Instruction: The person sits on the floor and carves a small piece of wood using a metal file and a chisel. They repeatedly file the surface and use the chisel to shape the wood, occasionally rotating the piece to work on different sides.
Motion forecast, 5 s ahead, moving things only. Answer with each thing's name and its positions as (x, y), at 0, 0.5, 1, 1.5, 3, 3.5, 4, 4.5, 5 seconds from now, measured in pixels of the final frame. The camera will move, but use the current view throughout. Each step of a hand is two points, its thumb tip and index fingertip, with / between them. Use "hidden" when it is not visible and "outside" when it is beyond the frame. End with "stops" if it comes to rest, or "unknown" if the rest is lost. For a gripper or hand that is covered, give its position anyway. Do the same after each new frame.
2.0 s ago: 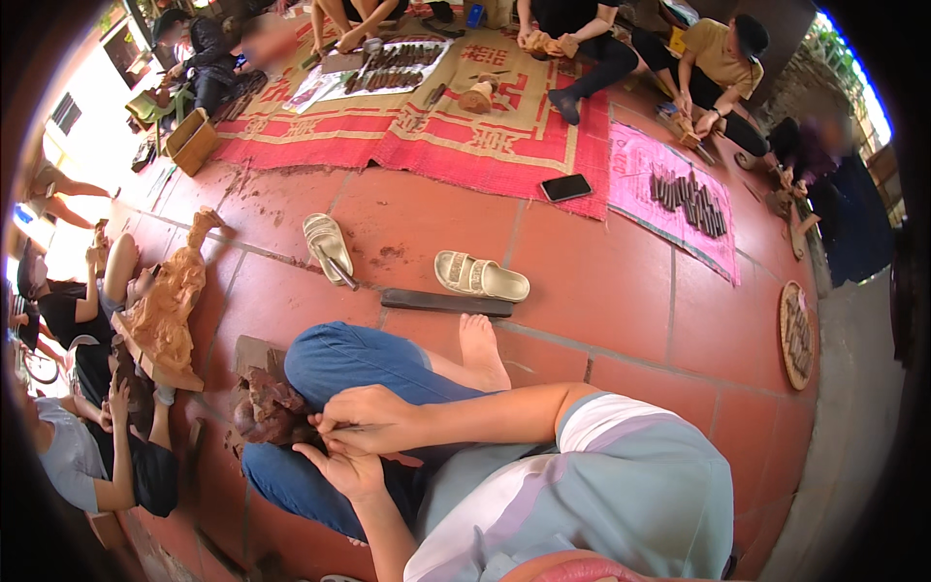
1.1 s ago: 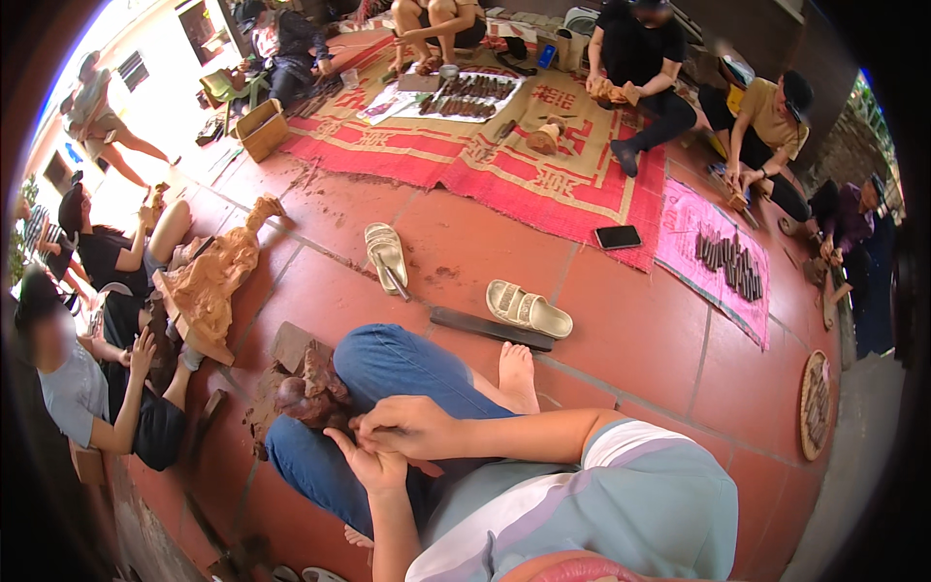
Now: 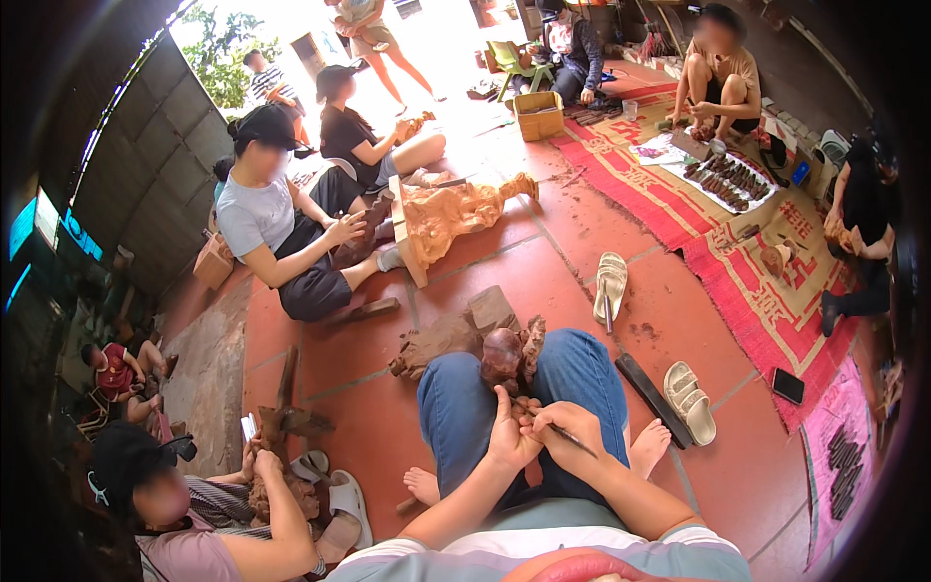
flat metal chisel blade: (567, 436) (565, 424) (550, 440) (560, 421) (563, 418) (563, 419) (563, 418) (569, 409) (574, 419)
left hand: (493, 390)/(527, 399) (494, 385)/(529, 384) (484, 392)/(517, 402) (484, 388)/(523, 390) (492, 395)/(529, 389) (492, 394)/(530, 383) (493, 394)/(529, 388) (491, 392)/(529, 380) (495, 390)/(528, 391)
right hand: (538, 426)/(538, 424) (546, 415)/(546, 413) (533, 437)/(537, 433) (538, 417)/(539, 413) (543, 411)/(539, 409) (544, 412)/(539, 410) (547, 411)/(541, 410) (546, 402)/(544, 396) (545, 410)/(543, 400)

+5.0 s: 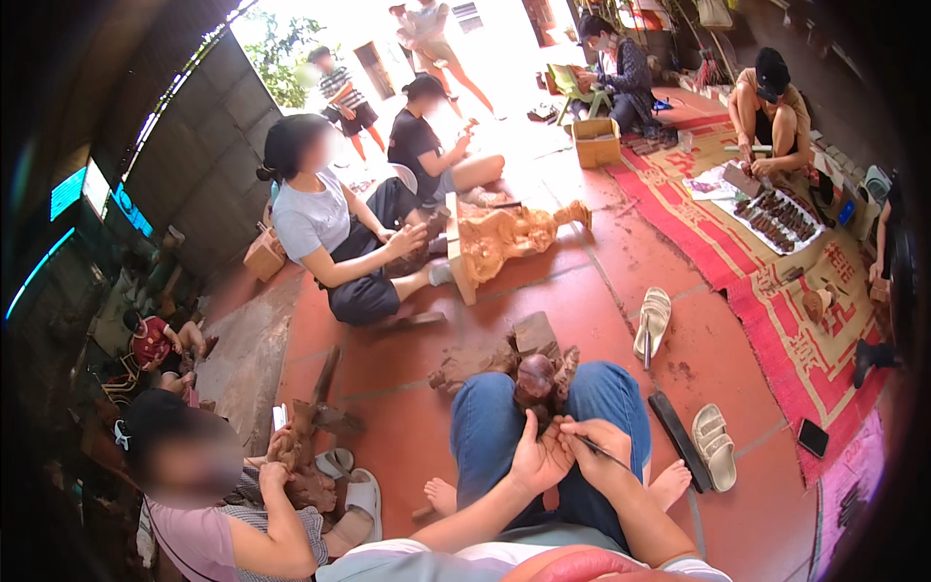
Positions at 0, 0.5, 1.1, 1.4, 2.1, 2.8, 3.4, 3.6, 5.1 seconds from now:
flat metal chisel blade: (596, 448) (595, 442) (592, 438) (591, 443) (603, 438) (598, 426) (599, 429) (596, 428) (650, 419)
left hand: (526, 411)/(557, 415) (526, 416)/(561, 412) (525, 411)/(558, 409) (524, 411)/(558, 413) (543, 418)/(568, 429) outside unknown
right hand: (570, 436)/(569, 425) (571, 434)/(569, 424) (570, 429)/(568, 417) (569, 434)/(566, 422) (583, 430)/(582, 422) (580, 423)/(579, 414) (580, 425)/(579, 416) (575, 424)/(574, 416) (634, 407)/(638, 392)

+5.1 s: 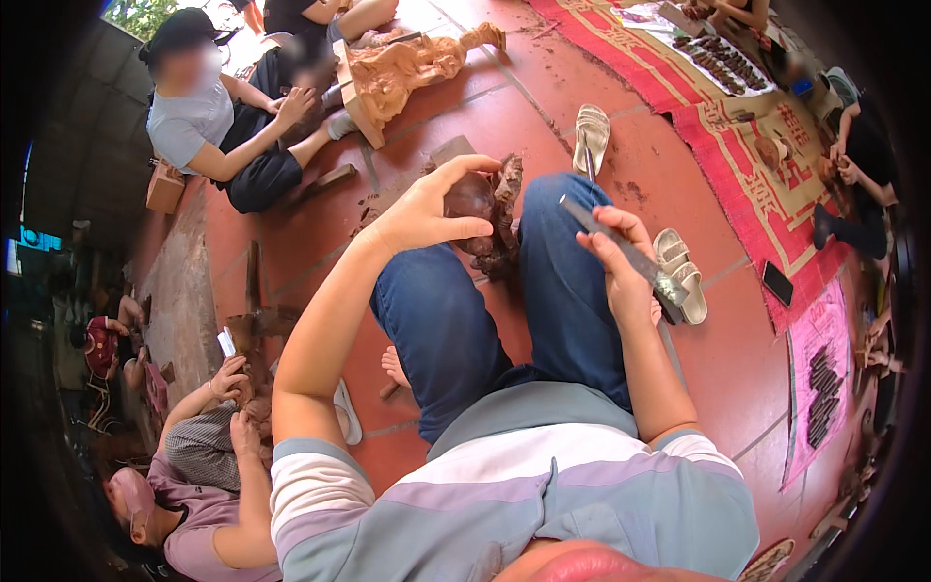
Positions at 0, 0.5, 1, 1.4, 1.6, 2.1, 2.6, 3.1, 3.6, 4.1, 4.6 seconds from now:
flat metal chisel blade: (623, 247) (637, 208) (570, 241) (563, 257) (569, 273) (553, 260) (566, 279) (546, 258) (571, 274) (540, 244) (566, 273)
left hand: (488, 226)/(497, 165) (500, 213)/(461, 177) (491, 232)/(464, 177) (497, 234)/(465, 181) (499, 236)/(467, 182) (499, 232)/(465, 181) (498, 235)/(466, 184) (500, 235)/(468, 185) (502, 234)/(468, 183) (496, 233)/(464, 185) (504, 236)/(471, 183)
right hand: (600, 233)/(602, 214) (617, 195)/(601, 186) (516, 227)/(529, 217) (509, 236)/(519, 233) (520, 251)/(530, 248) (509, 236)/(517, 236) (526, 255)/(533, 256) (504, 235)/(516, 236) (526, 251)/(536, 248) (496, 225)/(509, 226) (524, 252)/(534, 253)

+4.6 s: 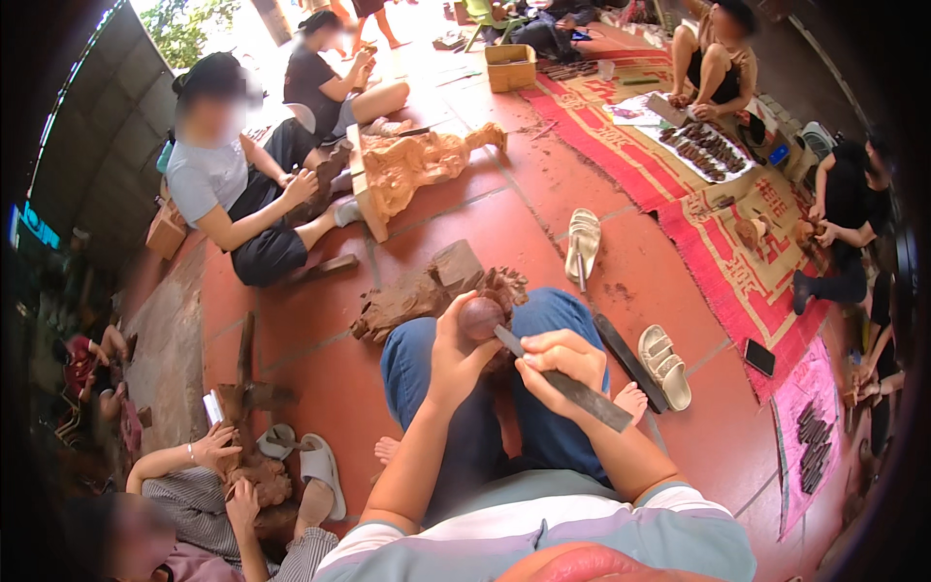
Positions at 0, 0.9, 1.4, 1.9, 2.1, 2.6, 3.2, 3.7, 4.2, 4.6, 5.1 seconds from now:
flat metal chisel blade: (560, 380) (530, 354) (558, 379) (589, 362) (587, 351) (556, 351) (571, 354) (559, 340) (558, 357) (573, 367) (553, 338)
left hand: (502, 344)/(473, 295) (489, 337)/(463, 294) (491, 340)/(464, 296) (480, 337)/(462, 291) (491, 335)/(467, 291) (496, 337)/(466, 291) (496, 337)/(466, 294) (495, 336)/(463, 293) (498, 339)/(468, 296) stops
right hand: (522, 362)/(532, 364) (494, 337)/(499, 331) (518, 363)/(518, 346) (541, 354)/(549, 351) (550, 342)/(560, 340) (520, 342)/(527, 336) (538, 348)/(546, 344) (519, 331)/(532, 332) (526, 345)/(537, 348) (533, 349)/(540, 343) (515, 331)/(521, 323)

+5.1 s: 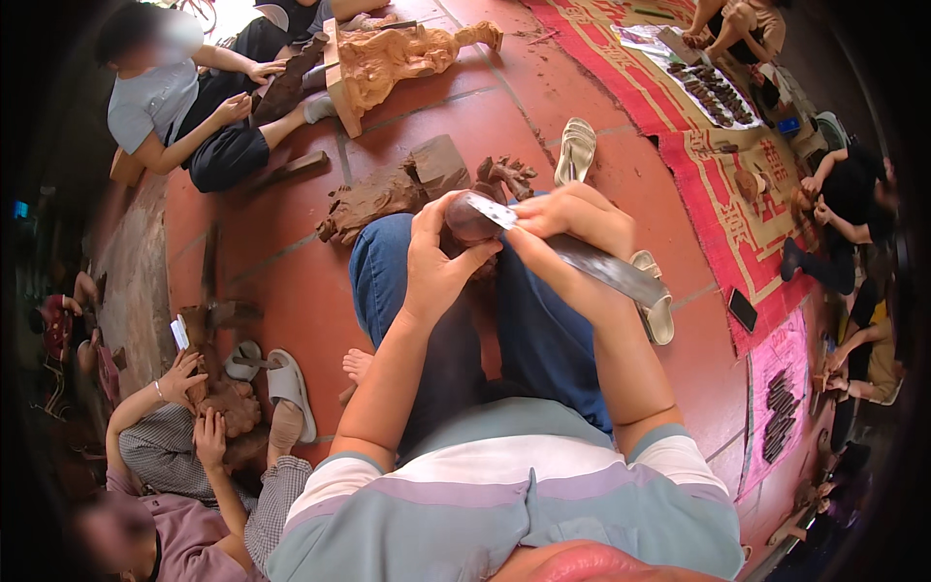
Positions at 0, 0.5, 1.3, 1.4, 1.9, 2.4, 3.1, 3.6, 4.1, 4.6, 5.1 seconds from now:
flat metal chisel blade: (567, 250) (581, 268) (564, 238) (556, 252) (592, 258) (568, 274) (633, 282) (635, 283) (637, 201) (598, 208) (572, 188)
left hand: (496, 247)/(464, 198) (497, 249)/(466, 199) (492, 251)/(461, 200) (495, 251)/(464, 197) (495, 253)/(463, 197) (497, 254)/(468, 201) (497, 233)/(467, 185) (472, 247)/(470, 184) (476, 242)/(456, 188) (485, 248)/(480, 182) (483, 248)/(481, 185)
right hand: (522, 237)/(531, 227) (544, 252)/(552, 245) (521, 221)/(533, 217) (519, 231)/(530, 228) (547, 236)/(559, 234) (533, 252)/(543, 247) (611, 268)/(612, 270) (619, 278)/(621, 272) (649, 187)/(610, 177) (543, 211)/(545, 196) (526, 193)/(525, 186)

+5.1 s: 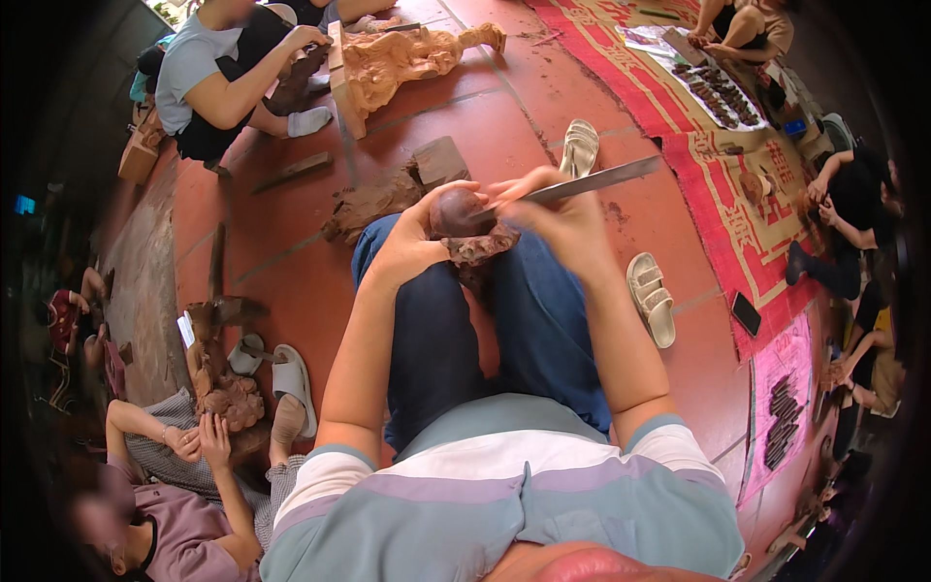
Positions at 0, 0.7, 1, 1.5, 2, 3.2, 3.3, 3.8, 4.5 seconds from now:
flat metal chisel blade: (564, 189) (568, 165) (566, 160) (533, 146) (541, 135) (532, 143) (533, 142) stops
right hand: (518, 194)/(517, 187) (536, 167)/(530, 166) (490, 188)/(498, 184) (478, 183)/(485, 178) (474, 178)/(485, 170) (467, 183)/(480, 179) (467, 184)/(480, 179) (476, 179)/(488, 173) (476, 180)/(484, 175)

